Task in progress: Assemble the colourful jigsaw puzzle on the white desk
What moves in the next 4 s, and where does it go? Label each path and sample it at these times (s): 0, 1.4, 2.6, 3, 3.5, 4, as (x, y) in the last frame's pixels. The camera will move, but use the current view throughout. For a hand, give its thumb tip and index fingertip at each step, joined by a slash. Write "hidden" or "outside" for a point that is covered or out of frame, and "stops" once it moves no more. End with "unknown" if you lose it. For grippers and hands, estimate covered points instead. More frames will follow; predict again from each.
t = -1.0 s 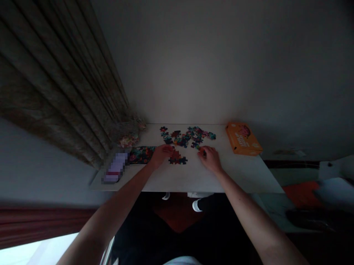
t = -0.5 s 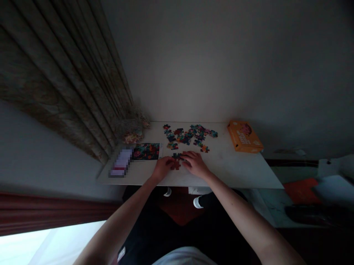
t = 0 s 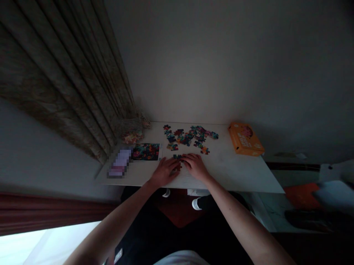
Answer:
right hand: (184, 162)/(180, 159) (185, 161)/(180, 158) (185, 161)/(180, 158) (185, 161)/(180, 158) (178, 137)/(178, 133) (177, 136)/(176, 132)

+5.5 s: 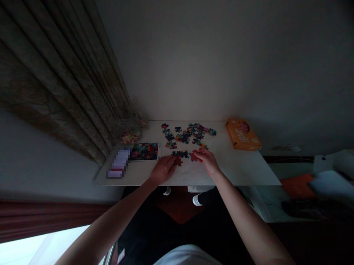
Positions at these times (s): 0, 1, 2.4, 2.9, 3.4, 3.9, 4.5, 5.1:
red-brown puzzle piece: (194, 157) (191, 157) (179, 168) (179, 168) (182, 168) (186, 166) (187, 163) (179, 171)
left hand: (174, 166)/(178, 158) (174, 167)/(178, 160) (171, 165)/(176, 159) (170, 166)/(175, 161) (170, 166)/(175, 161) (170, 166)/(174, 164) (178, 170)/(178, 162) (175, 171)/(178, 164)
right hand: (194, 153)/(197, 153) (191, 158)/(194, 151) (181, 167)/(180, 164) (180, 171)/(180, 164) (183, 173)/(184, 165) (188, 166)/(188, 160) (189, 167)/(189, 159) (184, 169)/(184, 163)

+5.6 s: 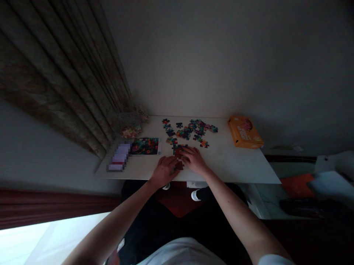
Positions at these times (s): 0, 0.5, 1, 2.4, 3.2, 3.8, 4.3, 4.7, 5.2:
orange and teal puzzle piece: (205, 144) (205, 144) (205, 144) (204, 144) (188, 161) (188, 162) stops
left hand: (178, 170)/(180, 163) (176, 171)/(176, 164) (177, 168)/(179, 162) (177, 169)/(182, 162) (177, 169)/(182, 162) (177, 170)/(184, 165) (177, 171)/(185, 165) (178, 171)/(185, 166) (171, 143)/(174, 143)
right hand: (182, 158)/(178, 153) (182, 157)/(178, 153) (182, 157)/(178, 153) (203, 147)/(206, 143) (186, 161)/(188, 159) (186, 163)/(186, 161) (185, 163)/(184, 159) (188, 161)/(186, 158) (185, 164)/(184, 161)

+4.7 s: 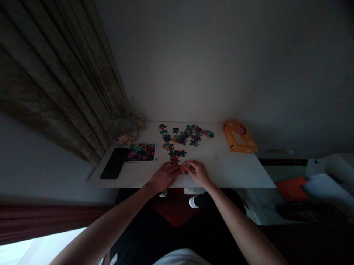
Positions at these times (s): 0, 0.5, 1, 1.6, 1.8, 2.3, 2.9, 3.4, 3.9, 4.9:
dark blue puzzle piece: hidden hidden (188, 138) (188, 138) (188, 139) (189, 144) (191, 144) (195, 141) (197, 139) (183, 158)
left hand: (175, 177)/(182, 172) (168, 149)/(171, 148) (164, 129)/(162, 125) (163, 128)/(161, 123) (164, 131)/(163, 128) (184, 134)/(185, 134) (188, 139)/(187, 133) (179, 130)/(179, 129) (181, 135)/(179, 135) (177, 173)/(180, 164)
right hand: (185, 167)/(183, 164) (182, 170)/(181, 167) (190, 161)/(190, 161) (184, 147)/(184, 145) (180, 141)/(178, 137) (192, 144)/(191, 141) (189, 147)/(188, 143) (194, 141)/(195, 139) (198, 139)/(199, 137) (183, 158)/(183, 157)

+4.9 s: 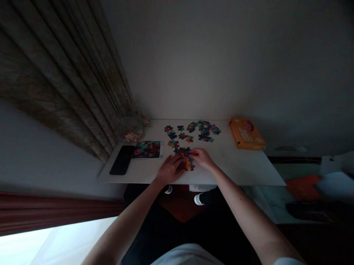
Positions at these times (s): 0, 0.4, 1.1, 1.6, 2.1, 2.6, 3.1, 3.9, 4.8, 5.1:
dark puzzle piece with orange flower: (191, 129) (191, 129) (191, 129) (191, 129) (191, 129) (191, 129) (191, 125) (192, 128) (194, 128) (190, 138)
left hand: (183, 170)/(185, 161) (183, 170)/(185, 161) (183, 170)/(186, 161) (174, 153)/(178, 148) (174, 148)/(178, 145) (185, 165)/(189, 162) (185, 166)/(189, 161) (185, 167)/(189, 162) (187, 169)/(190, 160) (187, 169)/(190, 160)
right hand: (189, 155)/(188, 154) (189, 156)/(187, 154) (185, 166)/(182, 160) (185, 167)/(183, 160) (186, 167)/(184, 161) (193, 141)/(192, 139) (189, 127)/(191, 122) (189, 129)/(193, 128) (191, 131)/(192, 127) (188, 140)/(190, 137)

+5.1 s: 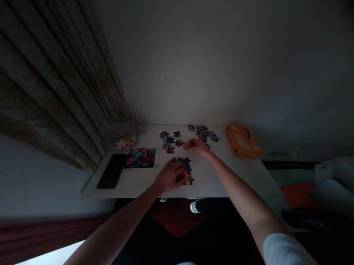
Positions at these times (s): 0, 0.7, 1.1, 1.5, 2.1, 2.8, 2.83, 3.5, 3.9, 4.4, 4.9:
dark puzzle piece with orange flower: (188, 146) (184, 155) stops
left hand: (184, 180)/(187, 170) (184, 179)/(187, 170) (183, 179)/(187, 170) (183, 179)/(187, 170) (177, 163)/(182, 162) (171, 152)/(174, 150) (171, 151)/(174, 148) (180, 176)/(183, 166) stops
right hand: (185, 147)/(187, 144) (184, 154)/(181, 152) (183, 154)/(181, 153) (183, 154)/(182, 151) (186, 162)/(183, 159) (185, 163)/(183, 160) (185, 163)/(183, 160) (187, 161)/(184, 159) (189, 153)/(186, 150) (177, 146)/(180, 141) (187, 140)/(188, 135)

